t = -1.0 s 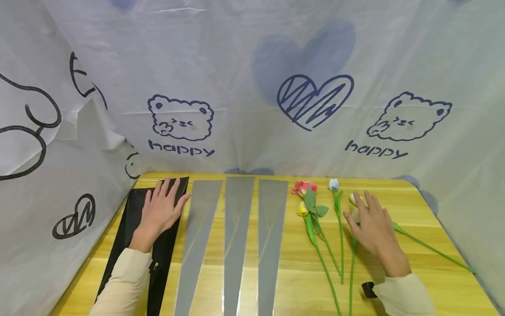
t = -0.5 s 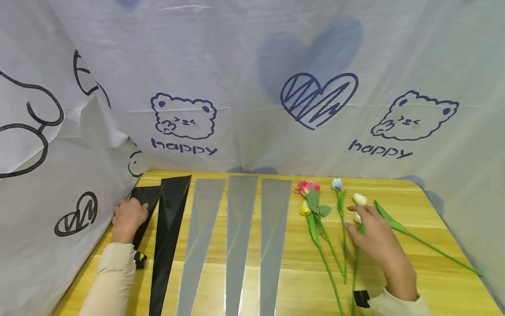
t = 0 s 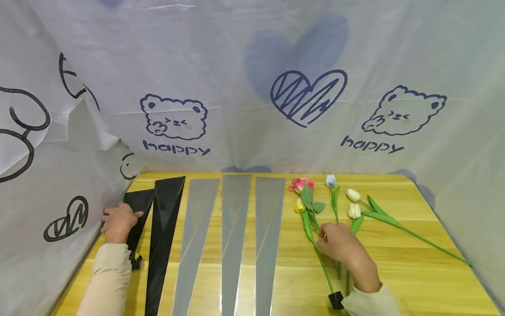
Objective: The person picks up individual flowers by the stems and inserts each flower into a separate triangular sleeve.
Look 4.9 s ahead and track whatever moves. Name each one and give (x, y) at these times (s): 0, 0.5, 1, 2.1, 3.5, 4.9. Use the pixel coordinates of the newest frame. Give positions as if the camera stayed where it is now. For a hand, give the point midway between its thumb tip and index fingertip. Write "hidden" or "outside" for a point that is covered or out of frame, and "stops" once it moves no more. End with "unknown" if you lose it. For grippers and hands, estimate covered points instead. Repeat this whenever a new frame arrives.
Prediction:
black triangular flower sleeve: (136, 226) (142, 229) (185, 214) (225, 222) (239, 226) (244, 224)
yellow tulip: (311, 237) (309, 235) (307, 201) (335, 168) (314, 170) (286, 190)
left hand: (136, 209) (149, 194) (196, 175) (242, 198) (257, 204) (260, 205)
right hand: (313, 236) (309, 244) (301, 208) (316, 176) (290, 178) (266, 201)

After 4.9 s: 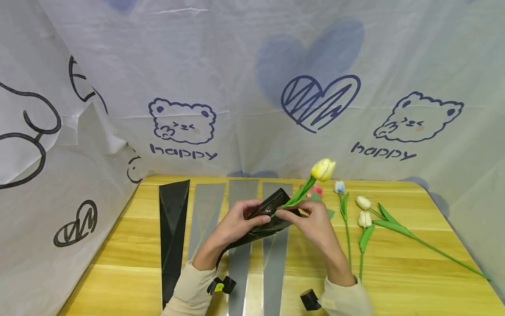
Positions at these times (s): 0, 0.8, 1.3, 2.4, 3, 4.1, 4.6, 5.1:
black triangular flower sleeve: (254, 233) (252, 229) (253, 232) (252, 227) (247, 228) (261, 221) (267, 216) (269, 222)
yellow tulip: (296, 197) (296, 195) (281, 206) (277, 208) (272, 203) (271, 190) (274, 192) (272, 202)
left hand: (269, 212) (264, 209) (268, 212) (263, 214) (258, 213) (256, 203) (257, 199) (265, 201)
right hand: (275, 208) (308, 186) (293, 195) (294, 201) (308, 185) (284, 195) stops

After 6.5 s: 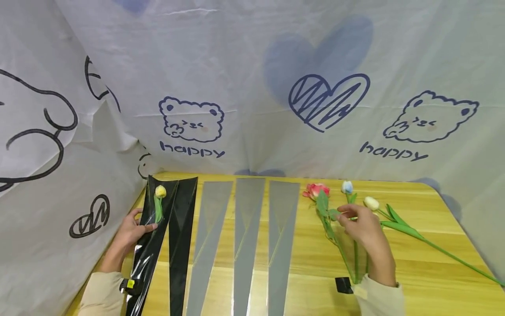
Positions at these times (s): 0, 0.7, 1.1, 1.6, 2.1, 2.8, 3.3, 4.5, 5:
black triangular flower sleeve: (181, 232) (181, 232) (190, 232) (191, 231) (187, 230) (217, 222) (227, 222) (239, 229) (247, 229)
pink rose: (325, 213) (325, 213) (325, 213) (325, 214) (325, 205) (324, 190) (321, 187) (361, 169) (362, 169)
left hand: (156, 215) (185, 205) (198, 203) (195, 205) (192, 201) (221, 191) (227, 189) (259, 201) (271, 205)
right hand: (331, 210) (333, 227) (329, 229) (328, 227) (330, 220) (323, 205) (319, 200) (337, 176) (333, 175)

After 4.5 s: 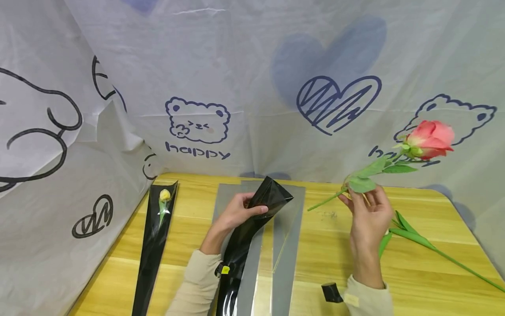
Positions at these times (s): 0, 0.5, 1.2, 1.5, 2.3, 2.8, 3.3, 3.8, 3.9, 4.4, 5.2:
black triangular flower sleeve: (245, 233) (253, 234) (255, 237) (257, 235) (259, 235) (263, 232) stops
pink rose: (371, 174) (372, 174) (336, 179) (323, 189) (322, 191) (327, 198) (312, 190) (313, 193) (315, 194) (317, 194) (302, 203)
left hand: (264, 204) (276, 209) (277, 212) (279, 214) (280, 213) (279, 214) (273, 207) (274, 210) (275, 210) (275, 212) (280, 213)
right hand: (345, 180) (342, 179) (311, 188) (304, 194) (301, 193) (306, 194) (312, 195) (320, 186) (322, 185) (325, 184) (309, 190)

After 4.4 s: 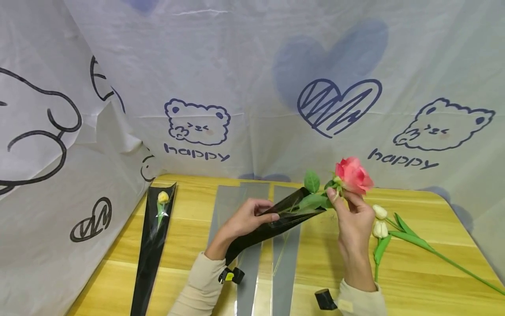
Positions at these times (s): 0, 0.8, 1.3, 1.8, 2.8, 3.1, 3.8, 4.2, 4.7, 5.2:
black triangular flower sleeve: (260, 232) (262, 233) (262, 231) (266, 232) (262, 231) (258, 228) (258, 226) (258, 225) (260, 228) (217, 216)
pink rose: (317, 197) (300, 207) (299, 209) (299, 209) (281, 188) (290, 197) (289, 203) (282, 209) (277, 221) (228, 201)
left hand: (275, 215) (281, 216) (281, 211) (283, 212) (280, 202) (278, 205) (279, 207) (278, 206) (285, 207) (233, 177)
right hand: (325, 187) (310, 193) (308, 194) (307, 196) (310, 189) (330, 180) (325, 184) (316, 190) (307, 197) (340, 182)

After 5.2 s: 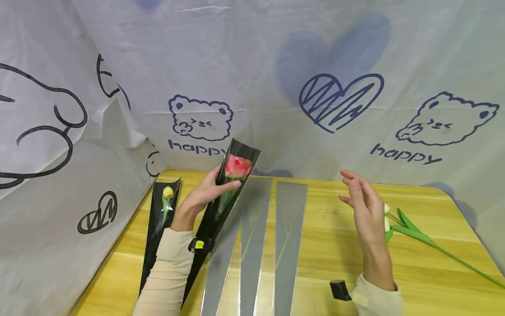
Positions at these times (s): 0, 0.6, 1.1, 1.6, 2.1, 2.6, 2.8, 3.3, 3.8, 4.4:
black triangular flower sleeve: (219, 209) (202, 224) (193, 228) stops
gray translucent flower sleeve: (225, 244) (225, 244) (225, 244) (232, 237) (232, 234) (234, 226) (237, 224) (244, 224) (247, 221) (261, 222)
pink rose: (229, 189) (205, 206) stops
blue and white tulip: (355, 193) (355, 193) (355, 193) (355, 193) (360, 220) (353, 214) (353, 212) (350, 197) (354, 185) (365, 178)
left hand: (236, 172) (207, 191) (225, 189) (236, 204) (234, 207) (235, 197) (240, 192) (250, 195) (254, 191) (268, 205)
right hand: (341, 176) (370, 195) (370, 202) (358, 224) (355, 227) (353, 222) (351, 219) (345, 206) (344, 194) (348, 183)

